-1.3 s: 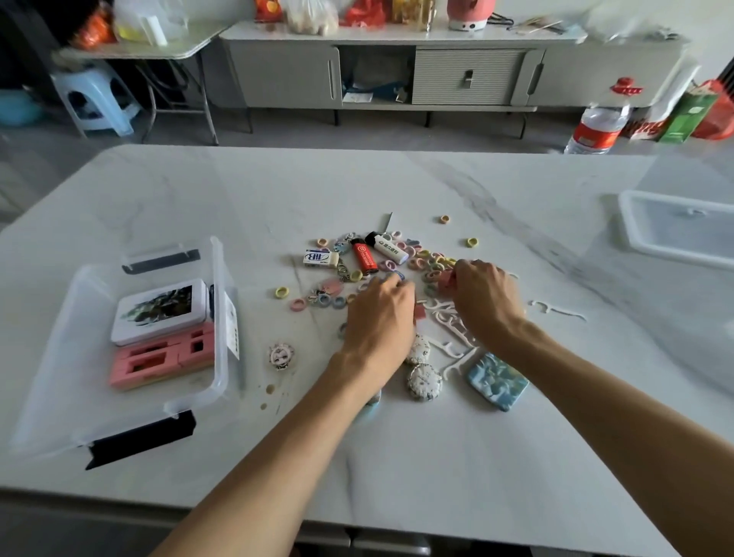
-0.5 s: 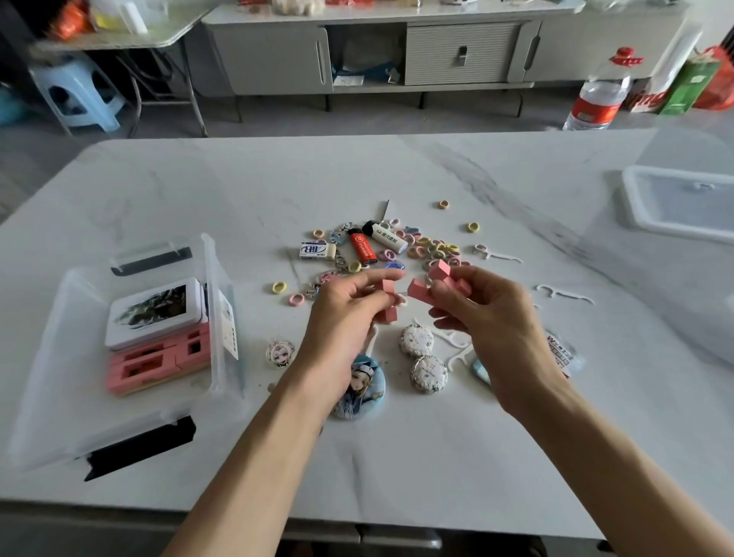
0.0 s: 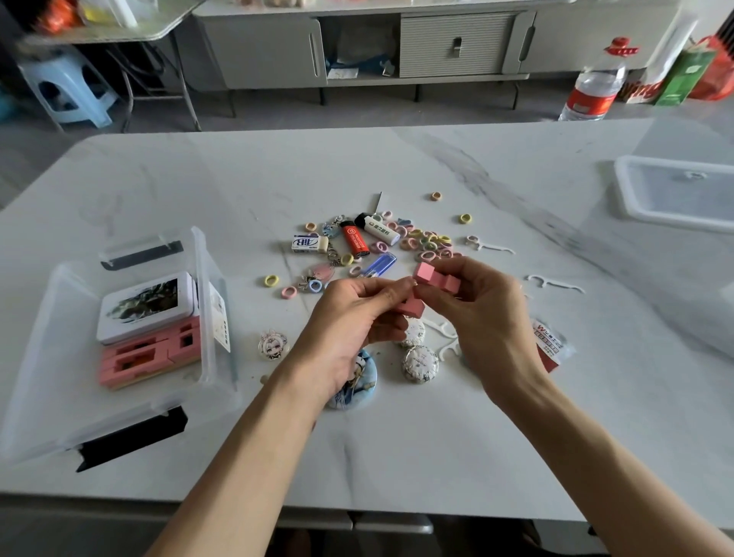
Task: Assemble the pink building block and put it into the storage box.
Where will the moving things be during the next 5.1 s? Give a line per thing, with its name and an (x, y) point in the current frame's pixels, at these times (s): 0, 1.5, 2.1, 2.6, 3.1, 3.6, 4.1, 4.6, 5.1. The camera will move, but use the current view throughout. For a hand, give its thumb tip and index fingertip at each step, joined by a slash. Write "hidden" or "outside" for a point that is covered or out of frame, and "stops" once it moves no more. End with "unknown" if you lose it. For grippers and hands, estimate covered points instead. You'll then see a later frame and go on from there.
pink building block piece: (411, 306) (404, 296) (411, 303) (413, 311) (411, 314) (403, 312) (353, 292) (131, 304) (102, 356)
pink building block piece: (437, 277) (444, 282) (451, 275) (426, 287) (412, 289) (407, 288) (358, 271) (127, 284) (97, 343)
left hand: (409, 286)/(418, 292) (396, 281)/(402, 271) (400, 292)/(402, 281) (404, 298)/(406, 287) (405, 291)/(409, 289) (397, 283)/(400, 288) (345, 264)/(348, 275) (15, 289)/(1, 284) (21, 353)/(14, 366)
right hand: (414, 286)/(421, 275) (417, 291)/(430, 276) (437, 282)/(430, 261) (431, 288)/(420, 269) (411, 292)/(412, 279) (404, 291)/(403, 273) (349, 302)/(353, 262) (124, 308)/(137, 289) (119, 347)/(119, 341)

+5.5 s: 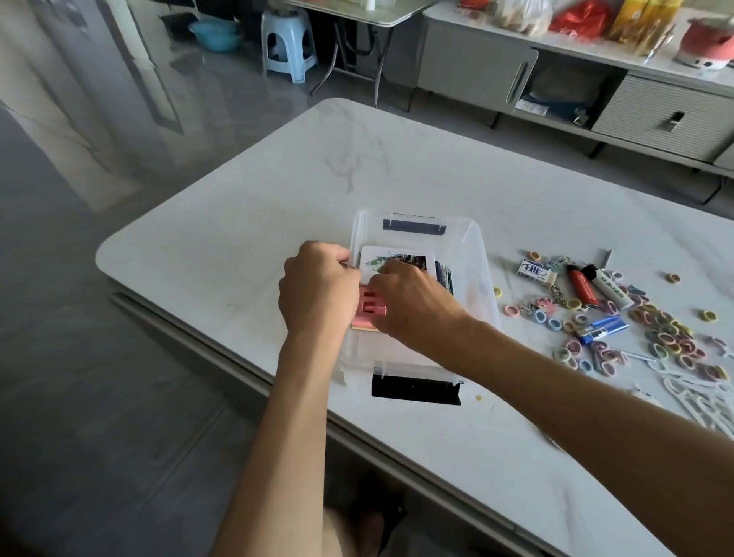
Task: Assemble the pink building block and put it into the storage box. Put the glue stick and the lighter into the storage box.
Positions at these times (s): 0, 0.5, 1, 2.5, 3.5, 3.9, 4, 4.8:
blue glue stick: (602, 330) (602, 330) (602, 330) (602, 330) (613, 275) (724, 306) outside (635, 326)
white lighter: (609, 287) (609, 287) (609, 287) (609, 287) (608, 282) (717, 298) outside (590, 313)
red lighter: (581, 286) (581, 286) (581, 286) (581, 286) (584, 297) (608, 268) (622, 269) (557, 282)
left hand: (341, 279)/(340, 282) (342, 278)/(343, 279) (343, 278)/(346, 272) (593, 319)/(591, 314) (579, 273)/(569, 264) (598, 277)/(589, 268) (619, 285)/(623, 277) (599, 283)/(592, 304)
right hand: (381, 305)/(376, 294) (379, 307)/(380, 287) (372, 313)/(376, 286) (709, 392)/(684, 379) (615, 292)/(644, 303) (707, 309)/(703, 332) (730, 323)/(717, 345) (634, 331)/(619, 341)

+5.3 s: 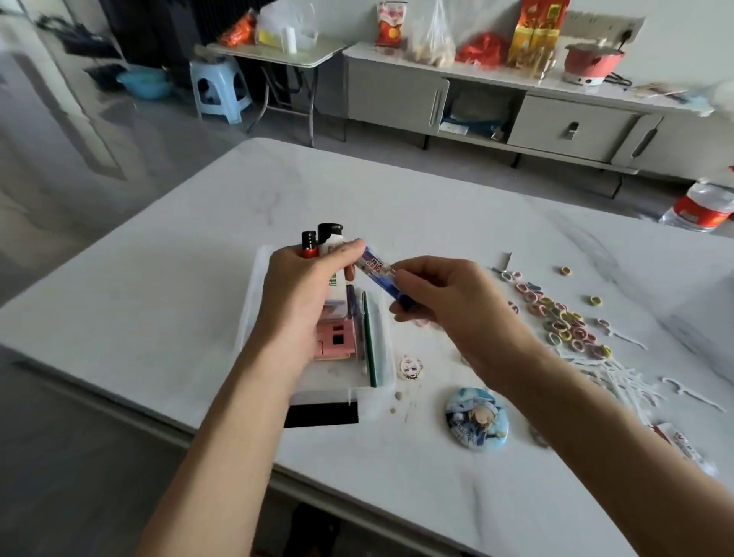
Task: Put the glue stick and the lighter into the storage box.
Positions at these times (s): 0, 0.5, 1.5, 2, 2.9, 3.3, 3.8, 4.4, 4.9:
blue glue stick: (383, 277) (285, 382) hidden hidden hidden hidden hidden hidden hidden
white lighter: (333, 258) (240, 279) (281, 275) (282, 375) (284, 387) stops
red lighter: (310, 248) (218, 260) (257, 251) (216, 256) (249, 272) (286, 263) (298, 340) (295, 369) (292, 368)
left hand: (351, 239)/(342, 266) (241, 258)/(247, 270) (278, 239)/(278, 254) (238, 262)/(235, 262) (226, 231)/(251, 239) (257, 242)/(270, 262) (235, 276)/(240, 271) (235, 284)/(244, 288) (232, 287)/(231, 298)
right hand: (385, 275)/(374, 279) (306, 371)/(301, 367) (285, 267)/(278, 277) (305, 368)/(298, 366) (291, 336)/(288, 340) (299, 273)/(290, 271) (319, 333)/(307, 332) (319, 358)/(316, 358) (313, 359)/(302, 363)

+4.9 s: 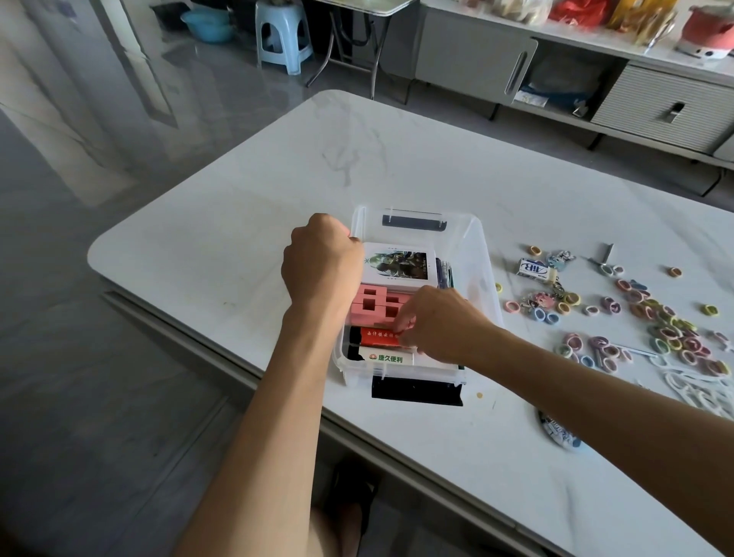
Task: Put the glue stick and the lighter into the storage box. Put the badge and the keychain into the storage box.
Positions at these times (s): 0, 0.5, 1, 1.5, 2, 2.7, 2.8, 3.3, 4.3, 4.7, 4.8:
round blue anime badge: (560, 431) (560, 431) (560, 431) (592, 421) (671, 418) (686, 427) (687, 427) (696, 398) (346, 225) (349, 221) (349, 219)
square blue-green badge: hidden hidden (727, 479) (727, 479) (727, 479) (705, 470) (732, 464) (724, 374) (374, 257) stops
red and white packet: hidden hidden hidden outside outside outside outside outside (403, 254) (409, 252) (414, 243)
left hand: (336, 246)/(337, 258) (342, 245)/(342, 252) (572, 317)/(575, 299) (591, 453)/(580, 379) (678, 414)/(670, 392) (670, 405)/(698, 417) (676, 402)/(698, 415) (700, 362)/(707, 370) (338, 230)/(342, 208) (339, 223)/(344, 202) (340, 211)/(348, 199)
right hand: (407, 332)/(393, 334) (415, 326)/(395, 325) (658, 368)/(643, 363) (683, 414)/(679, 395) outside outside outside outside/(733, 382) (388, 256)/(404, 255) (391, 252)/(407, 257) (397, 244)/(410, 243)

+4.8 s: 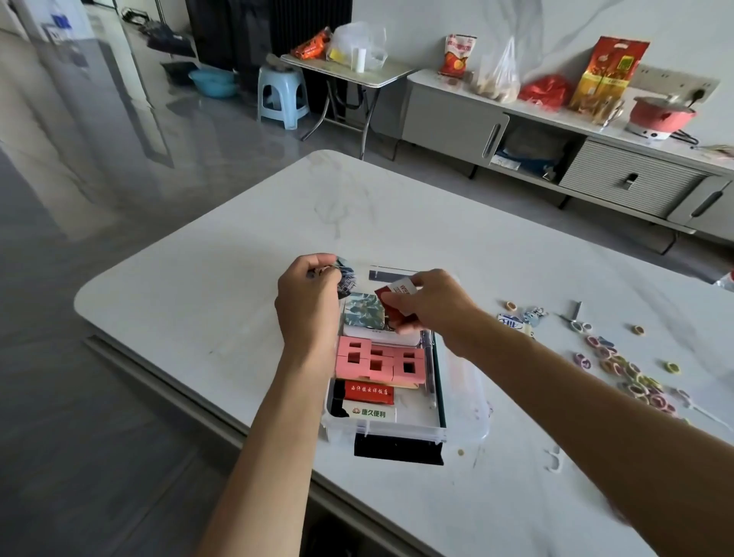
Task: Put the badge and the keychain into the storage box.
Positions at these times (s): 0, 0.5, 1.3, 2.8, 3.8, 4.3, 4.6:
round blue anime badge: (338, 277) (383, 311) (345, 286) (369, 308) stops
red and white packet: (398, 300) (415, 283) (400, 314) hidden (405, 315) stops
left hand: (331, 269)/(338, 258) (399, 280)/(401, 279) (338, 287)/(346, 267) (323, 310)/(333, 314) (344, 300)/(343, 304) (510, 316)/(518, 303) (549, 330)/(554, 320)
right hand: (382, 299)/(395, 298) (409, 272)/(419, 264) (424, 314)/(421, 306) (376, 318)/(389, 316) (382, 314)/(395, 298) (569, 349)/(554, 343) (669, 412)/(657, 405)

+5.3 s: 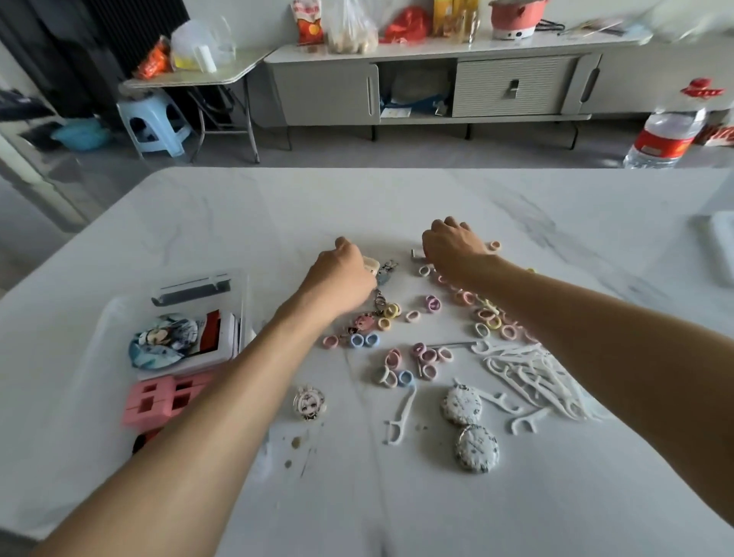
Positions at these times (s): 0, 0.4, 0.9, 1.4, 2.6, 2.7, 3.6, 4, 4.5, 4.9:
white eraser with blue print: (369, 266) (375, 355) (371, 362) hidden hidden hidden (37, 373) (36, 371) (72, 359) (89, 368)
silver hex key: (417, 254) (459, 340) (439, 342) (433, 379) (400, 383) (367, 380) (92, 476) (85, 484) (76, 493) (76, 493)
silver hex key: (452, 345) (449, 353) (444, 366) (439, 380) (403, 385) (372, 381) (98, 480) (87, 489) (71, 500) (71, 500)
left hand: (364, 278)/(360, 264) (395, 355)/(383, 340) (382, 373)/(381, 351) (416, 358)/(419, 352) (391, 351)/(389, 368) (364, 342)/(366, 357) (34, 348)/(44, 337) (18, 353)/(33, 328) (47, 338)/(60, 327) (71, 335)/(73, 332)
right hand: (437, 242)/(432, 241) (463, 346)/(461, 333) (468, 337)/(477, 335) (459, 388)/(456, 395) (432, 384)/(428, 378) (405, 384)/(400, 381) (159, 456)/(166, 450) (151, 466)/(163, 449) (109, 381)/(119, 384) (77, 366)/(91, 362)

